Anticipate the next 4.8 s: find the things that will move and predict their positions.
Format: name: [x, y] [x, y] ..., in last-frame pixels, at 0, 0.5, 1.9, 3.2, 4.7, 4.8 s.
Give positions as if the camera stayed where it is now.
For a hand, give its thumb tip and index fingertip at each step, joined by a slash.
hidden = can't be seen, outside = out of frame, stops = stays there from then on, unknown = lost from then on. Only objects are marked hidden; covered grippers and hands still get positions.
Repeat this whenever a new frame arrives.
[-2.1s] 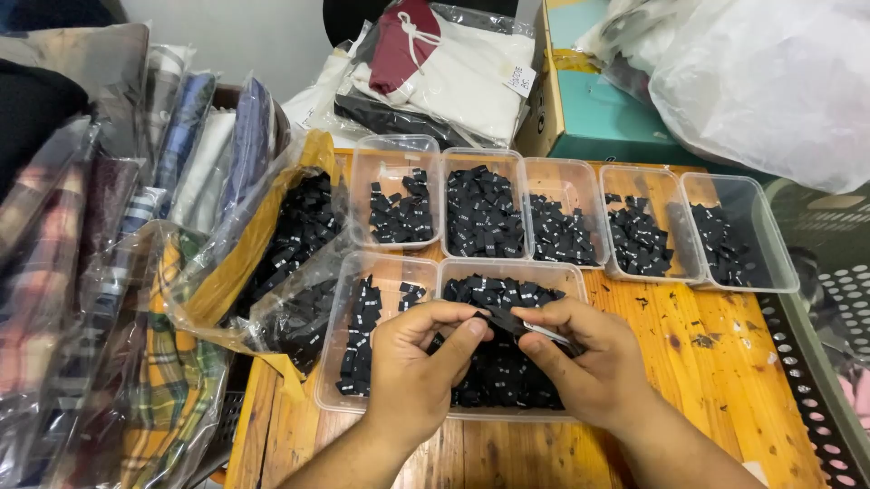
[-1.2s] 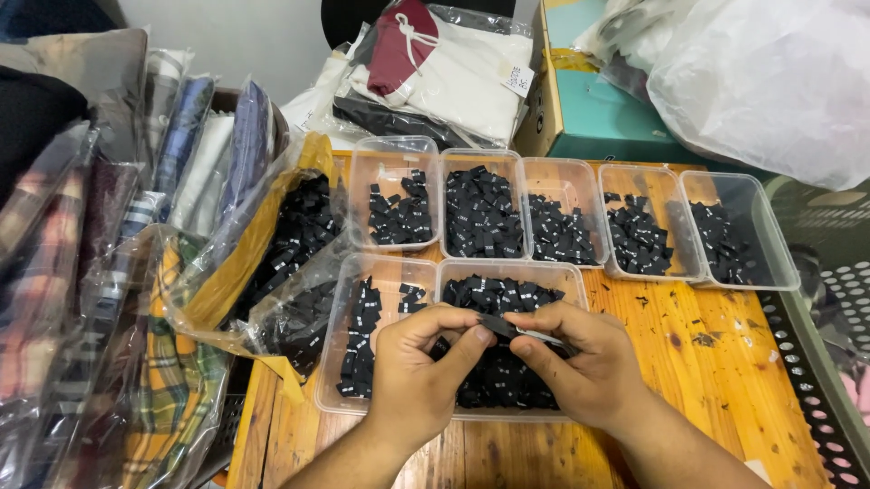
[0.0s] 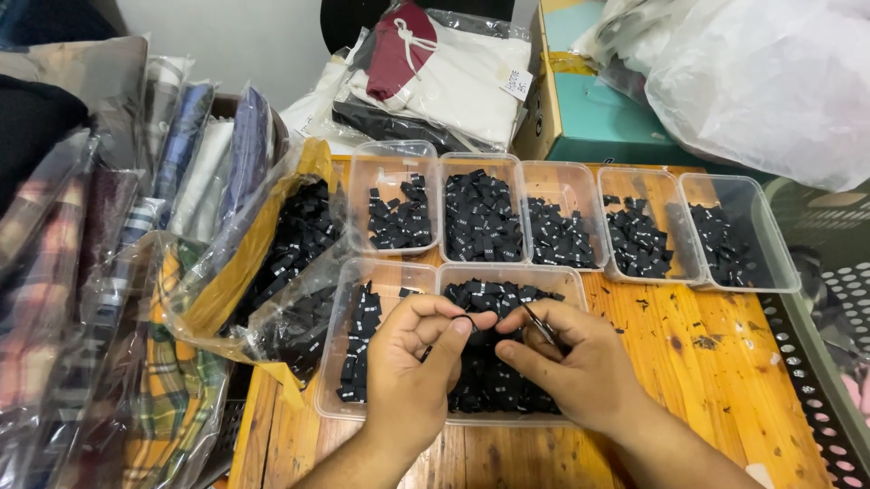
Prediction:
black metal thread snips: [542, 330] [548, 334] [558, 301] [501, 342] [584, 403] [575, 416]
strip of black fabric size labels: [472, 315] [482, 338] [390, 328] [391, 336] [498, 340] [499, 344]
left hand: [462, 320]/[458, 322] [476, 337]/[476, 331] [384, 303]/[398, 320] [403, 311]/[415, 279] [493, 353]/[496, 361] [502, 359]/[492, 366]
right hand: [503, 349]/[504, 335] [503, 350]/[505, 356] [535, 312]/[545, 317] [512, 355]/[528, 347] [521, 344]/[574, 376] [526, 348]/[565, 378]

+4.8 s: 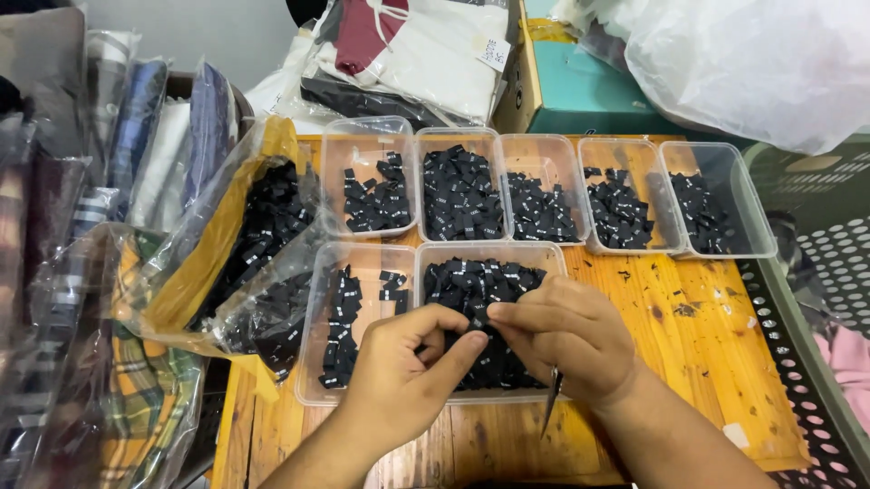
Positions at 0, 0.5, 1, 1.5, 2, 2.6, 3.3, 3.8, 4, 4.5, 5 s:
black metal thread snips: [553, 390] [579, 295] [572, 305] [559, 293] [520, 309] [496, 310] [497, 313] [492, 318] stops
strip of black fabric size labels: [477, 322] [481, 319] [481, 328] [449, 311] [454, 304] [452, 307] [445, 305] stops
left hand: [480, 337]/[471, 345] [476, 335]/[476, 342] [485, 343]/[482, 336] [451, 313]/[462, 330] [454, 312]/[465, 312] [451, 316]/[455, 310] [438, 310]/[447, 306] [444, 314]/[449, 312] stops
right hand: [503, 325]/[542, 353] [514, 308]/[565, 310] [496, 323]/[559, 325] [508, 307]/[551, 318] [519, 324]/[509, 325] [505, 320]/[482, 303] [497, 323]/[481, 305] [492, 327]/[477, 307] stops

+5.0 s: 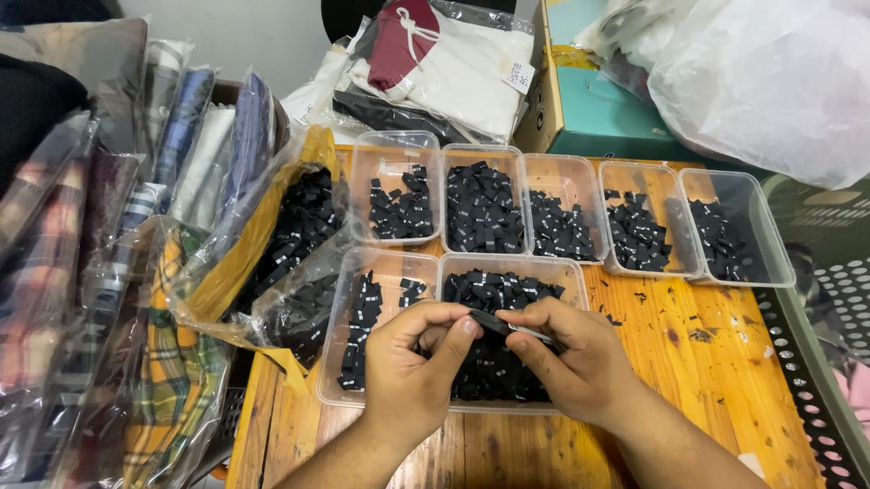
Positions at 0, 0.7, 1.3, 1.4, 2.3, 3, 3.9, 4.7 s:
black metal thread snips: [514, 329] [521, 322] [515, 330] [515, 330] [542, 336] [556, 312] [542, 324] [523, 347]
strip of black fabric size labels: [470, 316] [474, 314] [473, 319] [472, 319] [503, 339] [505, 329] [496, 341] [486, 351]
left hand: [471, 321]/[475, 323] [469, 320]/[476, 319] [472, 322]/[479, 321] [472, 321]/[479, 323] [507, 354]/[497, 330] [500, 350]/[489, 332] [486, 349]/[473, 354] [503, 378]/[501, 313]
right hand: [513, 341]/[502, 319] [526, 332]/[510, 313] [514, 339]/[502, 319] [515, 339]/[502, 318] [518, 346]/[515, 349] [531, 320]/[529, 324] [517, 338]/[514, 323] [506, 361]/[510, 364]

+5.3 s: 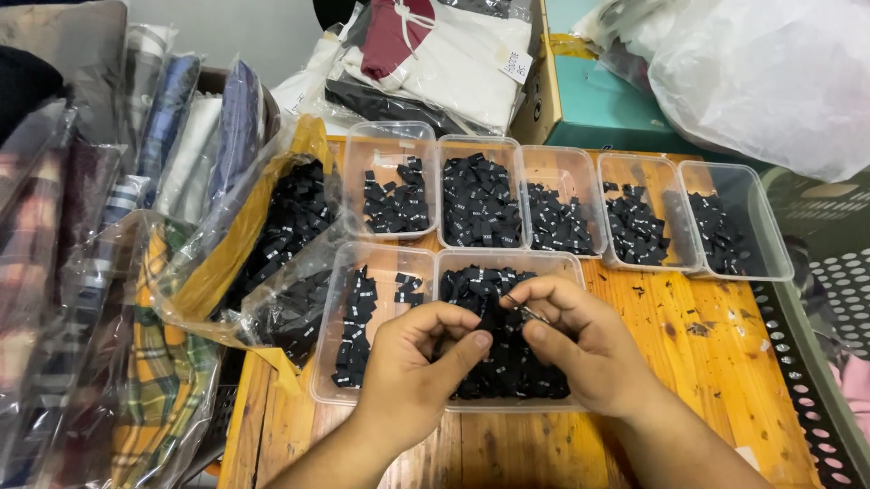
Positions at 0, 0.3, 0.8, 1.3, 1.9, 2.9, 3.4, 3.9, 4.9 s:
black metal thread snips: [527, 312] [514, 318] [505, 327] stops
left hand: [488, 339]/[483, 329] [474, 324]/[479, 328] [470, 329]/[472, 324] [469, 329]/[472, 326] [470, 331]/[473, 328] stops
right hand: [528, 326]/[509, 304] [523, 323]/[500, 331] [514, 340]/[489, 339] [504, 346]/[493, 353] stops

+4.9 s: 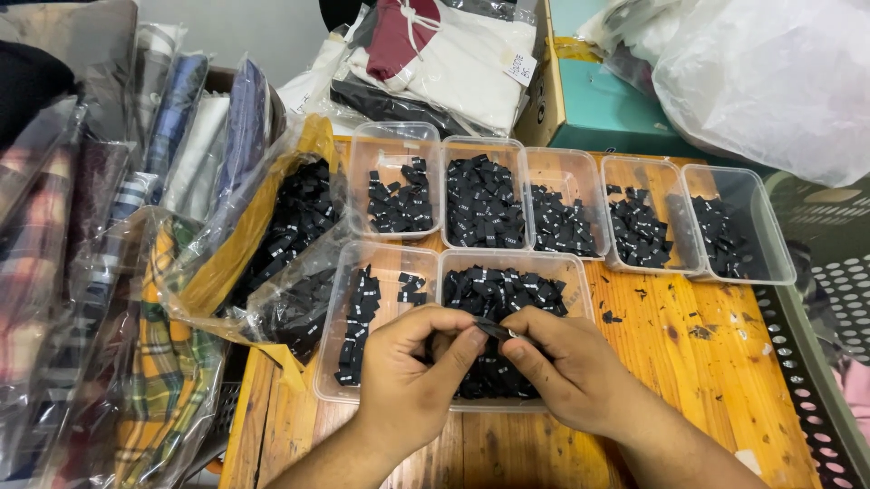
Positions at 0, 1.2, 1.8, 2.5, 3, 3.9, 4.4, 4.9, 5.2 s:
right hand: [508, 347]/[497, 352] [507, 345]/[498, 352] [515, 343]/[502, 351] [510, 348]/[490, 351] [510, 346]/[487, 350] [509, 343]/[488, 351] [523, 332]/[509, 347] [511, 340]/[498, 351] [509, 344]/[487, 347]

